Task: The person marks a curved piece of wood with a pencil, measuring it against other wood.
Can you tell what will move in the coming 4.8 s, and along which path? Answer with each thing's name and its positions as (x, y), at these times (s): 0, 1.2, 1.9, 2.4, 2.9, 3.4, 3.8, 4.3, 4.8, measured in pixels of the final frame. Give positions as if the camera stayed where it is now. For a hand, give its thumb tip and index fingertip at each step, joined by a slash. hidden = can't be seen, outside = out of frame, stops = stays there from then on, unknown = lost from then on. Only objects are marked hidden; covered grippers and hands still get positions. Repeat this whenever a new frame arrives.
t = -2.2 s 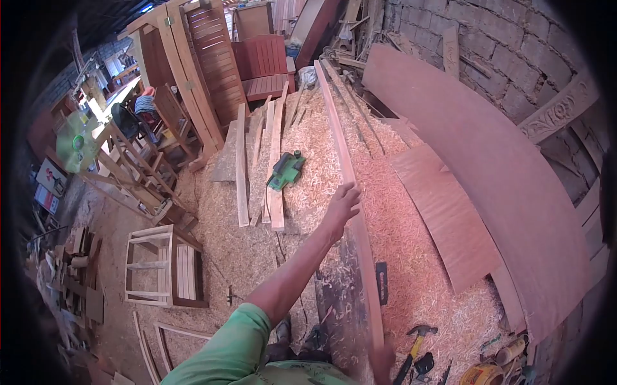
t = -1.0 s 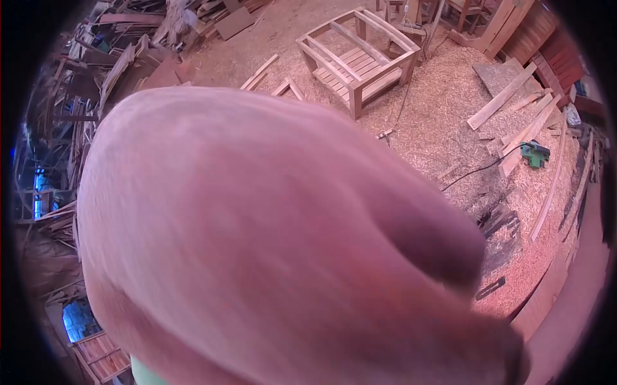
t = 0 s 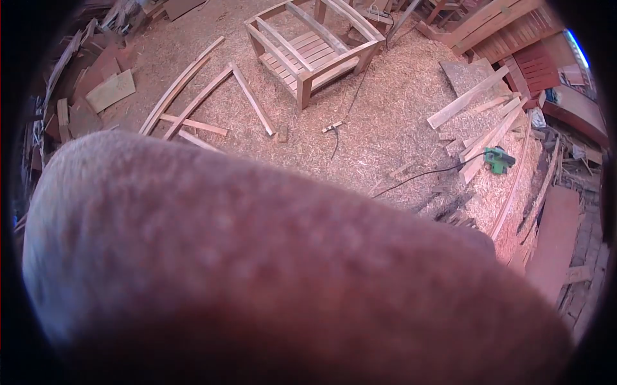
long wooden strip with dark-marked edge: (191, 108) (191, 108) (191, 108) (191, 108) (191, 108) (173, 145) (158, 166) (101, 211) (114, 241)
left hand: (329, 284)/(342, 266) (196, 249)/(205, 247) (138, 209)/(149, 209) (155, 106)/(160, 110) (211, 80)/(211, 81) (245, 92)/(246, 90) (206, 103)/(207, 103) (129, 189)/(135, 176) (137, 230)/(140, 214)

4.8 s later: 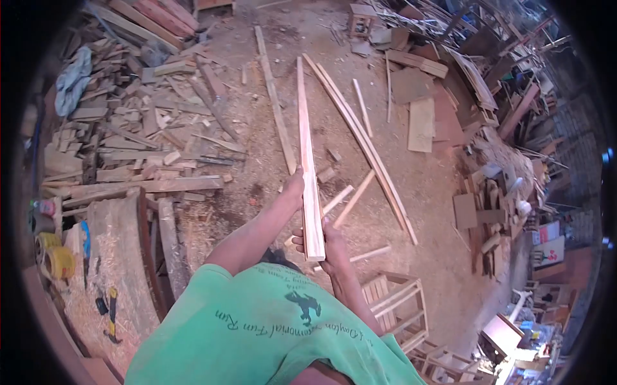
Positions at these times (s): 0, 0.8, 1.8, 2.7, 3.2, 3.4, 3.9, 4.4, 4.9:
long wooden strip with dark-marked edge: (308, 164) (169, 211) (205, 319) (140, 311) (146, 294) (149, 282) (154, 291) (150, 279) (143, 273)
left hand: (299, 166)/(310, 175) (118, 302)/(117, 291) (153, 379)/(138, 375) (165, 380)/(157, 382) (130, 331)/(123, 332) (129, 328)/(123, 328) (140, 342)/(132, 341) (121, 293)/(115, 290) (122, 292)/(118, 292)
right hand: (326, 219)/(305, 221) (204, 261)/(199, 267) (199, 212)/(198, 215) (141, 344)/(146, 343) (105, 266)/(105, 262) (98, 249)/(91, 246) (111, 264)/(107, 266) (112, 265)/(107, 266) (111, 255)/(101, 259)

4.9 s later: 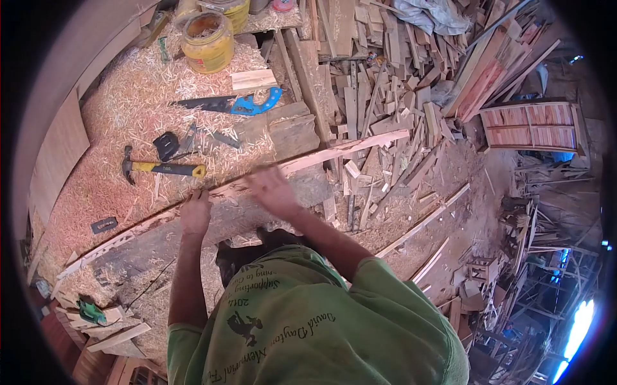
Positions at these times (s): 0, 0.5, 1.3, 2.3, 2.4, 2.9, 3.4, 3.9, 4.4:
long wooden strip with dark-marked edge: (229, 189) (236, 187) (240, 185) (212, 187) (216, 185) (219, 184) (217, 183) (210, 187) (186, 200)
left hand: (210, 206)/(206, 195) (209, 206)/(205, 195) (209, 205)/(204, 192) (157, 227)/(151, 210) (162, 224)/(155, 203) (187, 207)/(179, 191) stops
right hand: (259, 193)/(248, 176) (311, 170)/(307, 161) (326, 166)/(325, 152) (299, 178)/(293, 167) (324, 150)/(321, 137) (349, 140)/(346, 133) (356, 130)/(358, 122) (352, 133)/(350, 127) (353, 133)/(349, 127)

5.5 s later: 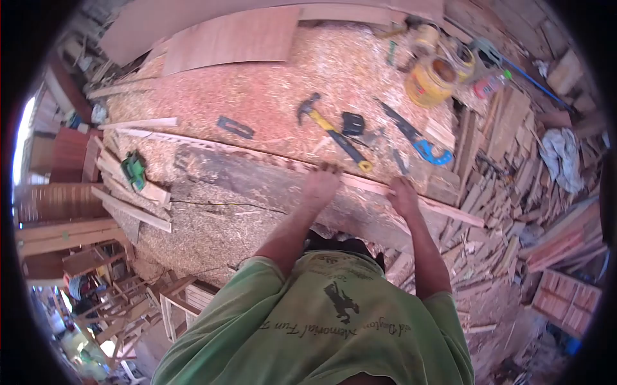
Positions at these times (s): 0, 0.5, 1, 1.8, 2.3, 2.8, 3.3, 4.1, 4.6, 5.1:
long wooden strip with dark-marked edge: (313, 168) (260, 156) (233, 150) (264, 156) (271, 158) (265, 157) (227, 149) (220, 161) (284, 172) (313, 179)
flat slotted metal plane blade: (235, 127) (235, 127) (235, 127) (235, 127) (235, 127) (235, 127) (235, 127) (251, 128) (369, 204) (359, 222)
left hand: (338, 183)/(338, 168) (248, 156)/(242, 133) (224, 157)/(225, 145) (250, 160)/(254, 146) (254, 163)/(258, 152) (242, 160)/(236, 140) (210, 144)/(213, 148) (211, 168)/(201, 156) (259, 172)/(258, 158) (282, 166)/(280, 151)
right hand: (388, 195)/(393, 186) (384, 195)/(391, 186) (289, 170)/(288, 159) (266, 167)/(267, 154) (267, 182)/(266, 169) (295, 175)/(295, 167) (275, 156)/(276, 148) (258, 127)/(258, 129) (380, 206)/(379, 204) (358, 228)/(358, 216)

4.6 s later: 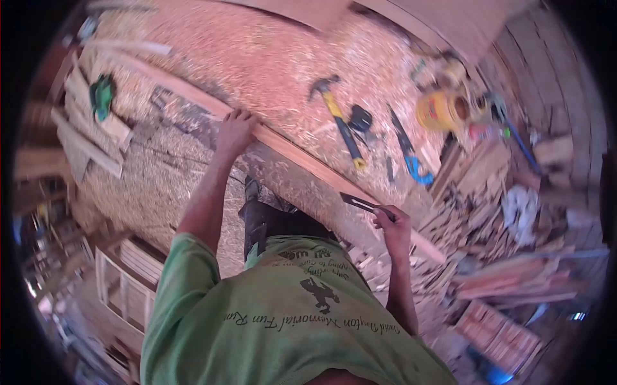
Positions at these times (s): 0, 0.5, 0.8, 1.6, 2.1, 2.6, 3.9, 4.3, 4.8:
long wooden strip with dark-marked edge: (280, 144) (308, 161) (301, 157) (300, 155) (295, 154) (292, 151) (300, 156) (313, 164) (317, 165)
flat slotted metal plane blade: (366, 205) (343, 217) (344, 218) (344, 208) (352, 182) (342, 194) (371, 203) (383, 224) (382, 209)
left hand: (251, 136)/(255, 121) (280, 138)/(282, 121) (263, 100)/(252, 83) (261, 100)/(252, 83) (261, 100)/(251, 84) (261, 100)/(252, 84) (260, 100)/(251, 84) (259, 99)/(250, 82) (256, 97)/(248, 79)
right hand: (377, 210)/(375, 207) (341, 223)/(345, 211) (343, 220)/(346, 210) (342, 205)/(344, 198) (350, 184)/(345, 181) (342, 195)/(338, 185) (369, 205)/(366, 198) (378, 224)/(376, 216) (381, 213)/(376, 208)

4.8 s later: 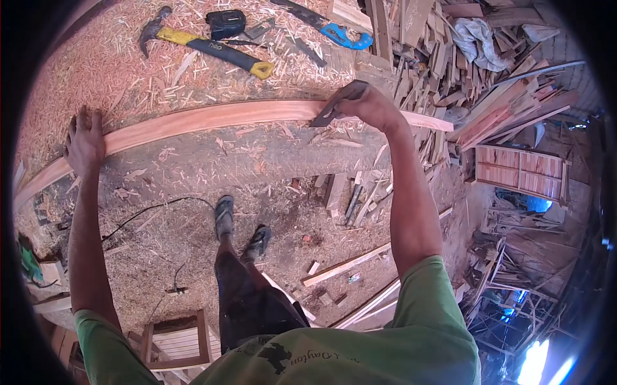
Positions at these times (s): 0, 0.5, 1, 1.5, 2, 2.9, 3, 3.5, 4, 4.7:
long wooden strip with dark-marked edge: (212, 116) (213, 117) (214, 117) (206, 119) (208, 117) (271, 110) (280, 109) (289, 109) (290, 108) (294, 109)
flat slotted metal plane blade: (335, 104) (335, 120) (329, 108) (310, 122) (309, 101) (325, 182) (338, 179) (409, 137) (407, 114) (406, 131)
left hand: (96, 114)/(80, 106) (96, 114)/(80, 107) (97, 113)/(80, 106) (97, 113)/(80, 107) (96, 114)/(80, 108) (206, 74)/(196, 47) (231, 73)/(223, 44) (222, 77)/(214, 57) stops
right hand: (338, 110)/(327, 108) (333, 122)/(323, 113) (326, 113)/(316, 108) (307, 123)/(295, 114) (303, 109)/(289, 103) (323, 173)/(318, 160) (336, 171)/(332, 156) (399, 134)/(399, 125) (404, 119)/(395, 112) (397, 132)/(394, 122)

